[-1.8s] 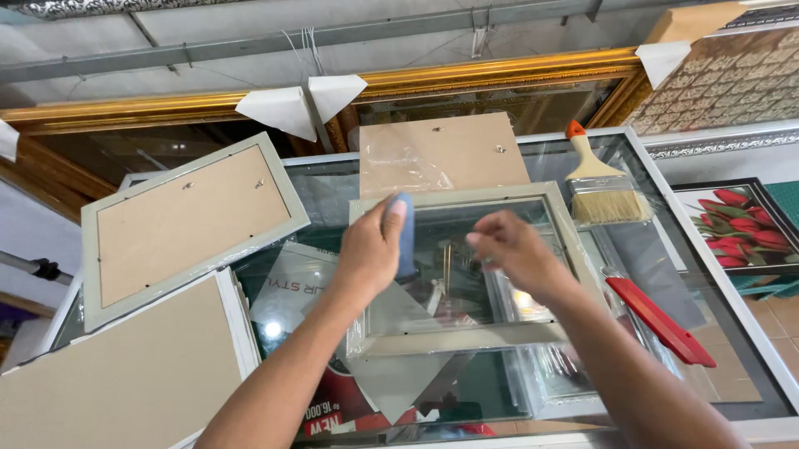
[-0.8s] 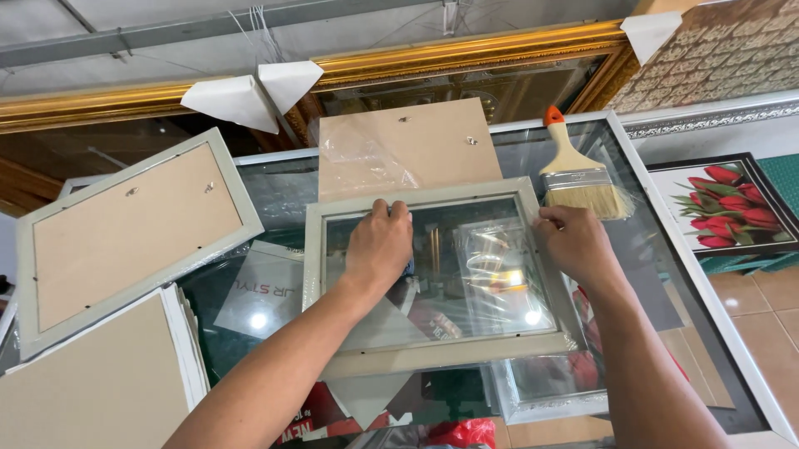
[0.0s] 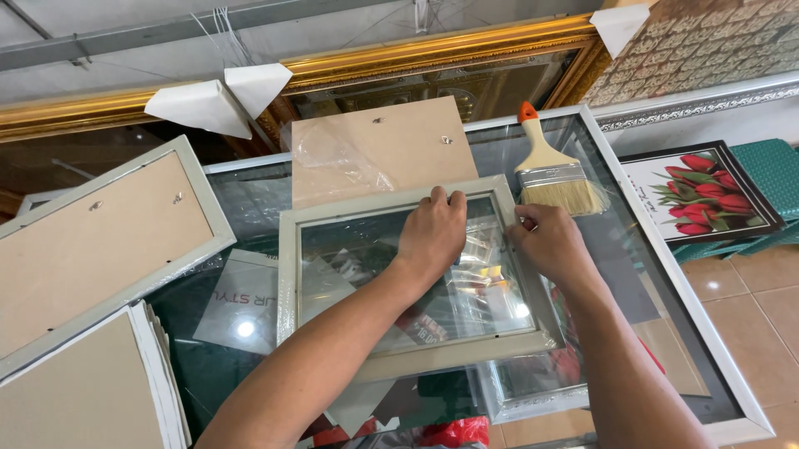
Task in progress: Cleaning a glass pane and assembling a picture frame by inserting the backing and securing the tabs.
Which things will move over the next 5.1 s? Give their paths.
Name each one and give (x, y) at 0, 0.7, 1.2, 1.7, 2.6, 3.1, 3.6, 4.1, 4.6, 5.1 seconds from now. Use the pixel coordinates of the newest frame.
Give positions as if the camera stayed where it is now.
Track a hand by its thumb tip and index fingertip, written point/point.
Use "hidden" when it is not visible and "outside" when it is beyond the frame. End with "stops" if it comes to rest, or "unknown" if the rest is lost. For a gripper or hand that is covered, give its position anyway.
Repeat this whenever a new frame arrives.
blue cleaning cloth: (448, 234) (497, 200) (499, 238) (522, 304) (332, 356) (360, 276) (463, 290) (472, 311) (301, 338) (298, 280)
left hand: (450, 217)/(450, 208) (479, 206)/(481, 196) (479, 247)/(489, 244) (508, 311)/(522, 308) (304, 365)/(328, 362) (360, 272)/(316, 228) (313, 354)/(288, 266) (280, 378)/(276, 283) (276, 381)/(276, 283) (275, 385)/(275, 282)
right hand: (511, 230)/(519, 209) (513, 233)/(520, 213) (516, 232)/(519, 212) (514, 231)/(520, 210) (514, 235)/(519, 213) (398, 297)/(387, 242) (488, 292)/(457, 277) (493, 323)/(470, 308) (317, 347)/(294, 342) (303, 286)/(300, 267)

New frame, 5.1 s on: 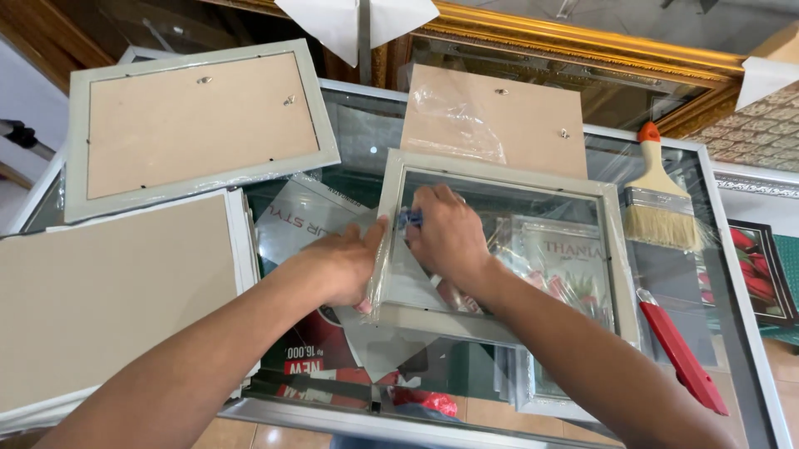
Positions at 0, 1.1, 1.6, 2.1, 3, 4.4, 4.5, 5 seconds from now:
blue cleaning cloth: (409, 221) (409, 237) (569, 215) (469, 246) (531, 281) (410, 206) (474, 201) (561, 300)
left hand: (364, 312)/(382, 216) (369, 319)/(384, 210) (362, 320)/(385, 199) (359, 319)/(384, 201) (355, 324)/(381, 202) stops
right hand: (411, 229)/(417, 209) (421, 270)/(427, 230) (564, 236)/(582, 204) (478, 274)/(478, 225) (541, 306)/(548, 280) (429, 234)/(431, 216) (481, 228)/(491, 202) (599, 321)/(569, 289)

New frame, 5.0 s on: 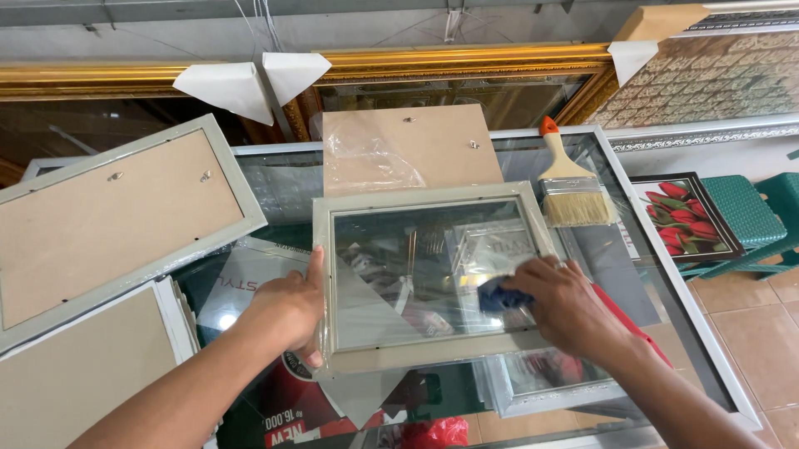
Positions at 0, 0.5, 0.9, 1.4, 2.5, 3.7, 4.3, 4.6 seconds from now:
blue cleaning cloth: (502, 297) (459, 238) (435, 225) (406, 259) (355, 256) (340, 222) (353, 327) (345, 236)
right hand: (539, 308)/(506, 285) (494, 244)/(471, 231) (460, 232)/(443, 214) (435, 264)/(413, 244) (382, 268)/(361, 245) (350, 227)/(335, 210) (368, 351)/(342, 339) (352, 251)/(343, 226)

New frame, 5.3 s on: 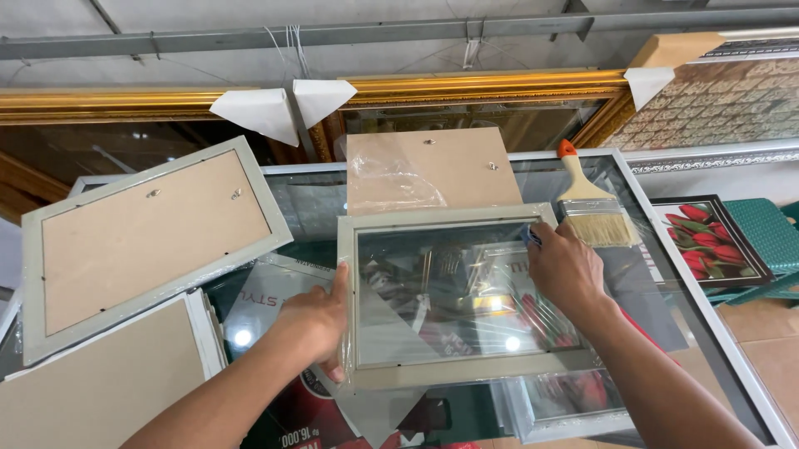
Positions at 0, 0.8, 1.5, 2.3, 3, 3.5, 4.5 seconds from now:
blue cleaning cloth: (533, 236) (430, 307) (384, 245) (472, 239) (549, 233) (553, 264) (412, 345)
left hand: (335, 386)/(339, 263) (436, 305)/(414, 284) (390, 254)/(377, 242) (464, 249)/(457, 236) (549, 246)/(535, 227) (543, 272)/(541, 260) (378, 341)/(419, 345)
right hand: (532, 246)/(536, 231) (447, 295)/(436, 291) (553, 236)/(558, 222) (568, 230)/(560, 219) (571, 231)/(565, 218) (575, 231)/(566, 216) (567, 233)/(563, 221)

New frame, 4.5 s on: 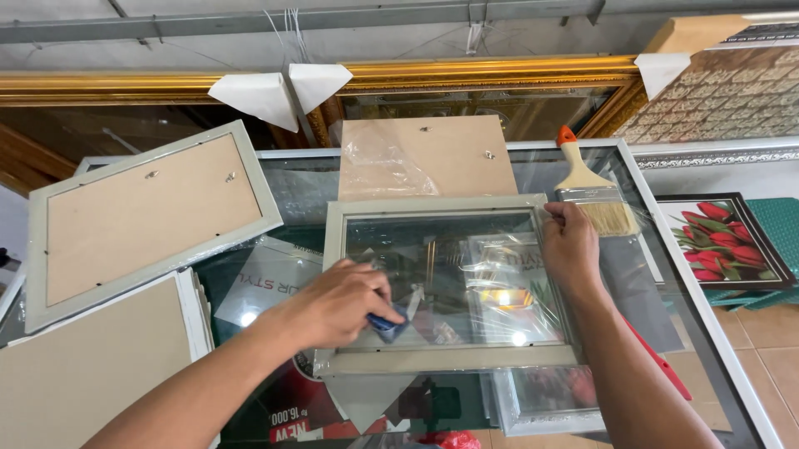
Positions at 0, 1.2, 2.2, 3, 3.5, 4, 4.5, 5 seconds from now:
blue cleaning cloth: (388, 323) (516, 226) (511, 219) (482, 272) (532, 220) (358, 216) (366, 338) (426, 227)
left hand: (355, 318)/(396, 324) (332, 277)/(330, 220) (333, 308)/(331, 221) stops
right hand: (554, 220)/(551, 208) (520, 244)/(533, 227) (504, 239)/(515, 222) (477, 292)/(499, 279) (531, 229)/(549, 223) (374, 226)/(371, 204) (401, 340)/(359, 330) (435, 244)/(444, 216)

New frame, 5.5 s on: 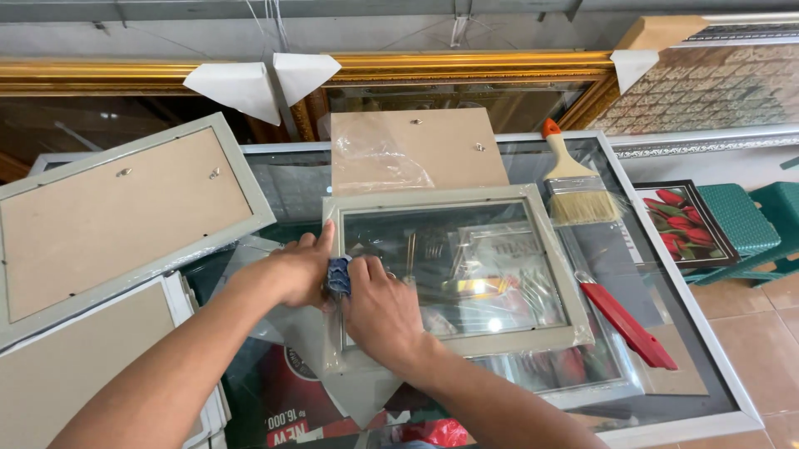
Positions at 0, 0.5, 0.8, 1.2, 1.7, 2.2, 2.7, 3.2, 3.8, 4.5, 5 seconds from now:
blue cleaning cloth: (340, 277) (398, 274) (472, 286) (508, 258) (509, 195) (531, 213) (546, 265) (563, 313) (421, 329) (448, 236) (465, 248)
left hand: (326, 313)/(327, 220) (331, 312)/(327, 219) (332, 310)/(327, 218) (486, 248)/(490, 207) (507, 206)/(508, 191) (516, 212)/(522, 210) (533, 260)/(535, 258) (552, 315)/(544, 318) (408, 326)/(413, 331) (451, 233)/(430, 217) (447, 276)/(433, 205)
right hand: (351, 296)/(363, 268) (403, 288)/(416, 269) (485, 301)/(493, 283) (520, 258)/(502, 239) (559, 209)/(557, 199) (545, 224)/(544, 203) (543, 225)/(540, 202) (545, 226)/(538, 205) (542, 228)/(538, 201) (459, 294)/(464, 229) (473, 252)/(462, 223)

